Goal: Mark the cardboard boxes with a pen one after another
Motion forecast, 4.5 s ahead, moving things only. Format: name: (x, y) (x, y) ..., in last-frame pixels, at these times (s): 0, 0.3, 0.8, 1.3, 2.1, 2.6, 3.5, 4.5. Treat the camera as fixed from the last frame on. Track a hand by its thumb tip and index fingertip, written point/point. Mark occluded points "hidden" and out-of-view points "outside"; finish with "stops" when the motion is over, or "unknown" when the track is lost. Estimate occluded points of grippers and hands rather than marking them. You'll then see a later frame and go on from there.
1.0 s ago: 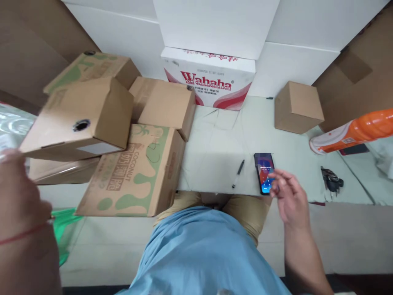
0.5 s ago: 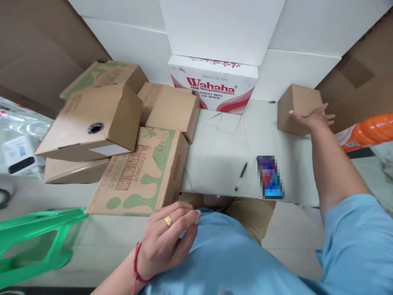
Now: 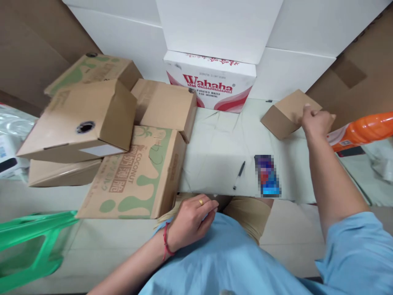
small plain cardboard box: (291, 111) (287, 113) (237, 128) (215, 151) (223, 152) (227, 156) (225, 161) (233, 178)
black smartphone: (267, 175) (267, 175) (267, 175) (267, 175) (270, 171) (289, 170) stops
left hand: (212, 207)/(220, 210) (212, 208)/(216, 211) (217, 203)/(222, 205) (207, 199)/(213, 197) (203, 172)/(202, 164) (205, 173)/(206, 163) (211, 185)/(211, 168) unknown

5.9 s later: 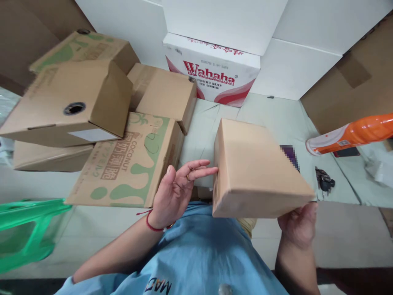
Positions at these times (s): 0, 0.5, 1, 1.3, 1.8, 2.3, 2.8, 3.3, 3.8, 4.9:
small plain cardboard box: (257, 170) (239, 183) (267, 156) (249, 165) (238, 166) (241, 162) (239, 170) (243, 168) (242, 172) (239, 168)
black and clear pen: hidden hidden hidden hidden hidden hidden (277, 173) (337, 166) (325, 168) (306, 169)
left hand: (170, 162)/(208, 164) (174, 191)/(211, 163) (211, 208)/(212, 168) (190, 174)/(206, 157) (192, 162)/(210, 169) unknown
right hand: (308, 202)/(275, 179) (270, 187)/(276, 170) (277, 196)/(286, 188) (293, 212)/(288, 178) (279, 204)/(273, 180) (294, 182)/(262, 168) (277, 176)/(280, 172) (311, 177)/(305, 167) (283, 156)/(283, 153) (273, 152)/(274, 149)

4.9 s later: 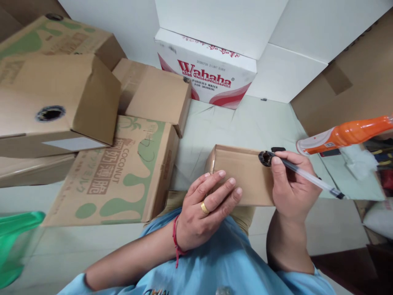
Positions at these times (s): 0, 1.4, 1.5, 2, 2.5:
small plain cardboard box: (242, 175) (244, 174) (244, 174) (234, 177) (233, 179)
black smartphone: (279, 151) (276, 169) (276, 170) (275, 194) (276, 200)
left hand: (225, 200)/(240, 194) (227, 198)/(240, 192) (227, 198)/(240, 192) (229, 202)/(246, 198) (229, 203)/(247, 203)
right hand: (276, 159)/(276, 155) (270, 176)/(283, 171) (272, 177)/(282, 171) (259, 224)/(303, 198) (255, 225)/(305, 205)

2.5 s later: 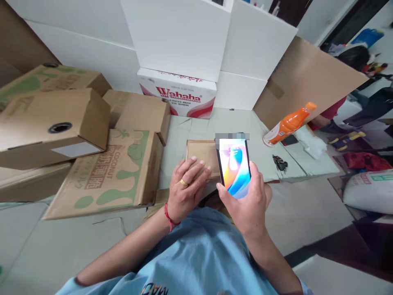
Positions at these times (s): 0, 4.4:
small plain cardboard box: (203, 157) (252, 115)
green-printed coconut cardboard box: (111, 174) (127, 171)
left hand: (204, 179)/(212, 170) (104, 187)/(99, 187)
right hand: (219, 182)/(247, 161) (199, 152)/(193, 150)

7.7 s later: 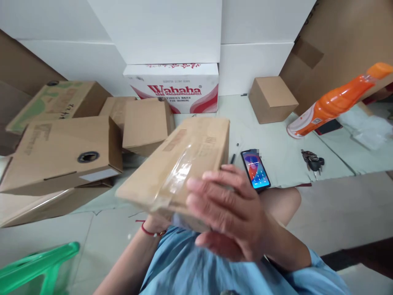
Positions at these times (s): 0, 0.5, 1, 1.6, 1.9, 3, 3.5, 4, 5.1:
green-printed coconut cardboard box: (181, 170) (177, 159) (217, 182) (198, 169) (199, 170) (171, 152) (194, 138) (198, 140) (197, 139)
black and clear pen: (233, 157) (233, 157) (233, 157) (233, 157) hidden hidden (272, 125) (188, 85) (183, 94)
right hand: (196, 240)/(176, 209) (234, 168)/(228, 147) (264, 170)/(246, 166) (239, 195)/(231, 181) (229, 181)/(225, 168) (234, 157)/(235, 159) (259, 128)/(266, 132) (178, 100)/(179, 101) (169, 103)/(174, 108)

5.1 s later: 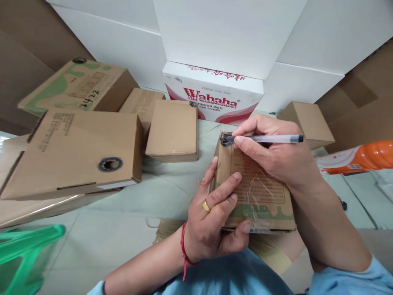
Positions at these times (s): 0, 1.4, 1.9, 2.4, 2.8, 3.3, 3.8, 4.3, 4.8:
green-printed coconut cardboard box: (255, 184) (260, 185) (261, 184) (255, 187) (225, 196) (226, 208) (257, 205) (245, 174) (297, 131)
black smartphone: hidden (282, 193) (281, 204) hidden hidden hidden (282, 210) (291, 215) (291, 215)
black and clear pen: (265, 139) hidden hidden hidden hidden hidden hidden hidden (263, 186)
left hand: (249, 225)/(246, 210) (250, 224)/(248, 206) (257, 233)/(243, 203) (256, 237)/(269, 227) (245, 271)/(256, 270) (247, 280)/(260, 284) (223, 229)/(238, 231) (221, 211)/(222, 194) (287, 169)/(276, 152)
right hand: (234, 137)/(237, 143) (271, 195)/(283, 185) (266, 208)/(281, 204) (299, 245)/(340, 211) outside outside (268, 207)/(285, 205) (243, 227)/(248, 195) (322, 158)/(317, 148)

